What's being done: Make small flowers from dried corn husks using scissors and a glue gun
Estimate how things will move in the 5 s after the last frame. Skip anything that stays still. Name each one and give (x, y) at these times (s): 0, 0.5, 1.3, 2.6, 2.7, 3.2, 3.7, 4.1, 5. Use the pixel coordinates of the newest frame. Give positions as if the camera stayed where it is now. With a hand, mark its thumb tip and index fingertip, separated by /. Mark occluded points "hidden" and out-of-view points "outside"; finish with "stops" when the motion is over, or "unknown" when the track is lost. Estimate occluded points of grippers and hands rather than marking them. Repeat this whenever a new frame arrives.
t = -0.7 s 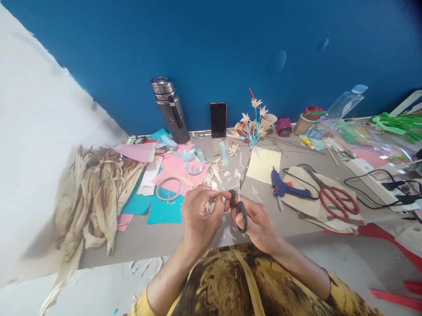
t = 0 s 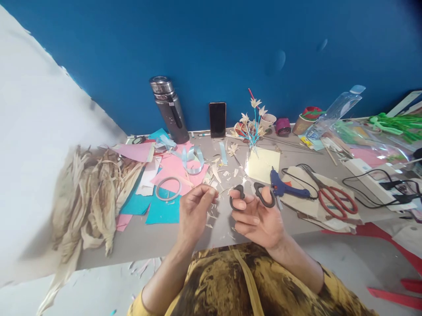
black-handled scissors: (249, 185) (253, 185) (233, 209) (233, 210) (233, 210) stops
small corn husk piece: (214, 192) (211, 185) (218, 191) (222, 192) (223, 193) (220, 192) (222, 192) (222, 192) (223, 197)
left hand: (211, 190)/(215, 199) (214, 189)/(208, 180) (222, 196)/(218, 197) (223, 196)/(220, 194) (223, 196)/(220, 194) (222, 195)/(217, 195) (226, 195)/(220, 198) (226, 196)/(220, 197) (226, 200)/(221, 197)
right hand: (264, 187)/(233, 195) (253, 200)/(238, 197) (231, 227)/(232, 229) (231, 229)/(235, 237) (231, 229)/(235, 237) (236, 234)/(233, 239) (230, 231)/(234, 238) (228, 231)/(236, 239) (233, 233)/(236, 241)

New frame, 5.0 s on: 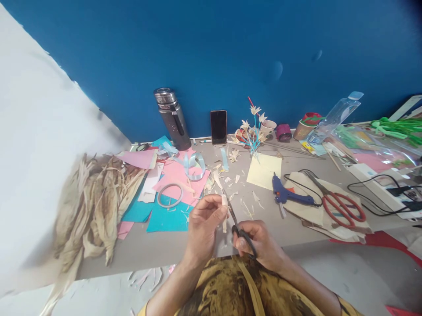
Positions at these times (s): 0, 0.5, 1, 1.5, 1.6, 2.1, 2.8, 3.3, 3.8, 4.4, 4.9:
black-handled scissors: (235, 221) (236, 222) (245, 228) (245, 235) (245, 235) (245, 236) (244, 236) (244, 236) (245, 236) (245, 237) (245, 228)
small corn husk piece: (224, 204) (222, 204) (223, 213) (222, 217) (221, 217) (221, 217) (221, 217) (221, 217) (220, 213) (218, 213) (219, 200)
left hand: (227, 207)/(222, 204) (224, 206)/(222, 206) (222, 210)/(218, 204) (221, 212)/(220, 202) (221, 212)/(219, 202) (221, 212)/(219, 202) (221, 213)/(217, 203) (221, 213)/(217, 204) (219, 208)/(214, 197) (218, 207)/(211, 198) (216, 204)/(208, 200)
right hand: (235, 242)/(238, 250) (235, 243)/(240, 252) (258, 251)/(252, 263) (252, 263)/(255, 264) (251, 265)/(254, 265) (250, 264)/(254, 266) (250, 263)/(254, 266) (249, 264)/(253, 266) (249, 265)/(255, 265) (248, 260)/(259, 264) (253, 244)/(249, 252)

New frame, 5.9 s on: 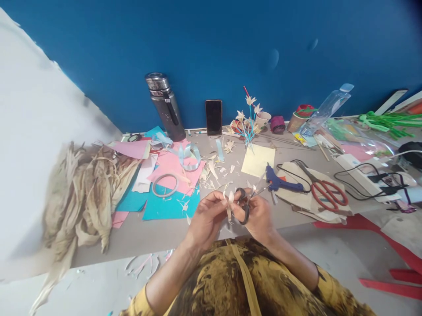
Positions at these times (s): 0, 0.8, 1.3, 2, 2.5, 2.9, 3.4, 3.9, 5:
black-handled scissors: (249, 198) (245, 196) (243, 192) (243, 204) (245, 204) (268, 190) (264, 195) (265, 195) (248, 190)
small corn husk piece: (230, 199) (229, 193) (226, 196) (229, 178) (229, 181) (242, 193) (239, 198) (239, 201) (225, 191)
left hand: (230, 201)/(225, 204) (232, 198)/(226, 200) (232, 197)/(226, 199) (236, 179)/(229, 183) (236, 183)/(229, 185) (245, 193)/(240, 196) (248, 203)/(242, 206) (248, 206)/(241, 206) (228, 194)/(224, 198)
right hand: (232, 204)/(235, 200) (234, 201)/(234, 197) (233, 204)/(236, 200) (237, 220)/(245, 224) (239, 216)/(247, 227) (248, 198)/(249, 192) (244, 202)/(243, 199) (243, 205)/(244, 199) (235, 199)/(237, 196)

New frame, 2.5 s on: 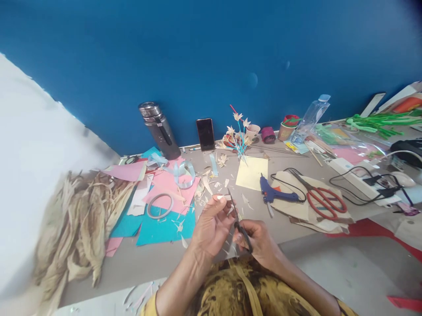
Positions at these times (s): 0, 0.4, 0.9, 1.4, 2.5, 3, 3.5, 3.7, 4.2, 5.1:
black-handled scissors: (238, 221) (259, 205) (256, 210) (256, 211) (242, 205) (254, 220) (242, 229) stops
small corn husk piece: (220, 198) (233, 210) (231, 216) (230, 219) (217, 210) (201, 187) (205, 171) (210, 169) (212, 164) (214, 159)
left hand: (226, 200)/(220, 202) (235, 211)/(231, 214) (238, 221)/(233, 224) (237, 225)/(232, 225) (220, 212)/(217, 216) (204, 194)/(202, 194) (205, 176)/(204, 177) (208, 174)/(210, 174) (211, 168)/(211, 168) (212, 164)/(212, 164)
right hand: (231, 235)/(242, 246) (240, 215)/(242, 208) (236, 220)/(236, 216) (235, 222)/(237, 216) (229, 216)/(232, 212) (242, 222)/(253, 219) (241, 233)/(243, 225) (240, 231)/(246, 228) stops

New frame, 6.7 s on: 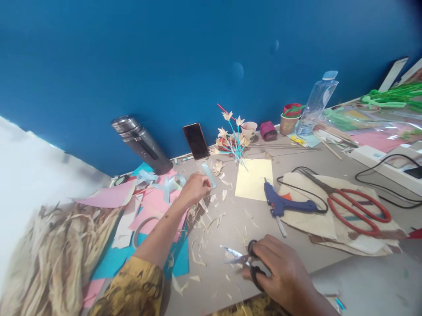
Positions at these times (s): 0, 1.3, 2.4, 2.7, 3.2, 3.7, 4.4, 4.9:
black-handled scissors: (245, 259) (247, 258) (250, 256) (250, 259) (239, 248) (231, 247) (231, 244) (227, 240)
left hand: (207, 189)/(210, 189) (193, 192)/(199, 190) (173, 173)/(175, 161) (176, 170)/(180, 164) (204, 181)/(205, 182) (196, 173)/(197, 178) (202, 173)/(199, 176) (208, 177)/(205, 176)
right hand: (246, 264)/(253, 263) (246, 263)/(254, 263) (247, 262)/(255, 261) (250, 263)/(253, 257) (247, 267)/(245, 250) (246, 261)/(243, 250) (242, 262)/(242, 246) (240, 258)/(234, 239)

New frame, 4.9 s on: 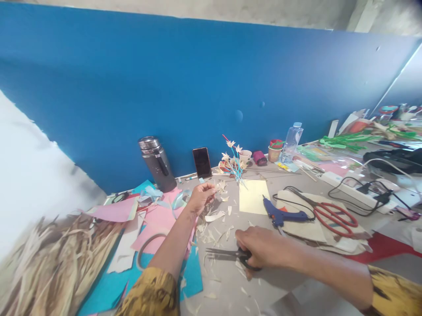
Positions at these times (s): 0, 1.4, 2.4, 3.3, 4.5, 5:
black-handled scissors: (236, 255) (232, 264) stops
left hand: (220, 190)/(214, 191) (235, 219)/(229, 220) (198, 206)/(200, 201) (192, 211)/(194, 198) (207, 204)/(209, 206) (200, 206)/(205, 203)
right hand: (253, 269)/(244, 252) (244, 249)/(244, 245) (232, 196)/(236, 200) (212, 198)/(205, 197) (211, 194)/(209, 193) (221, 194)/(218, 194)

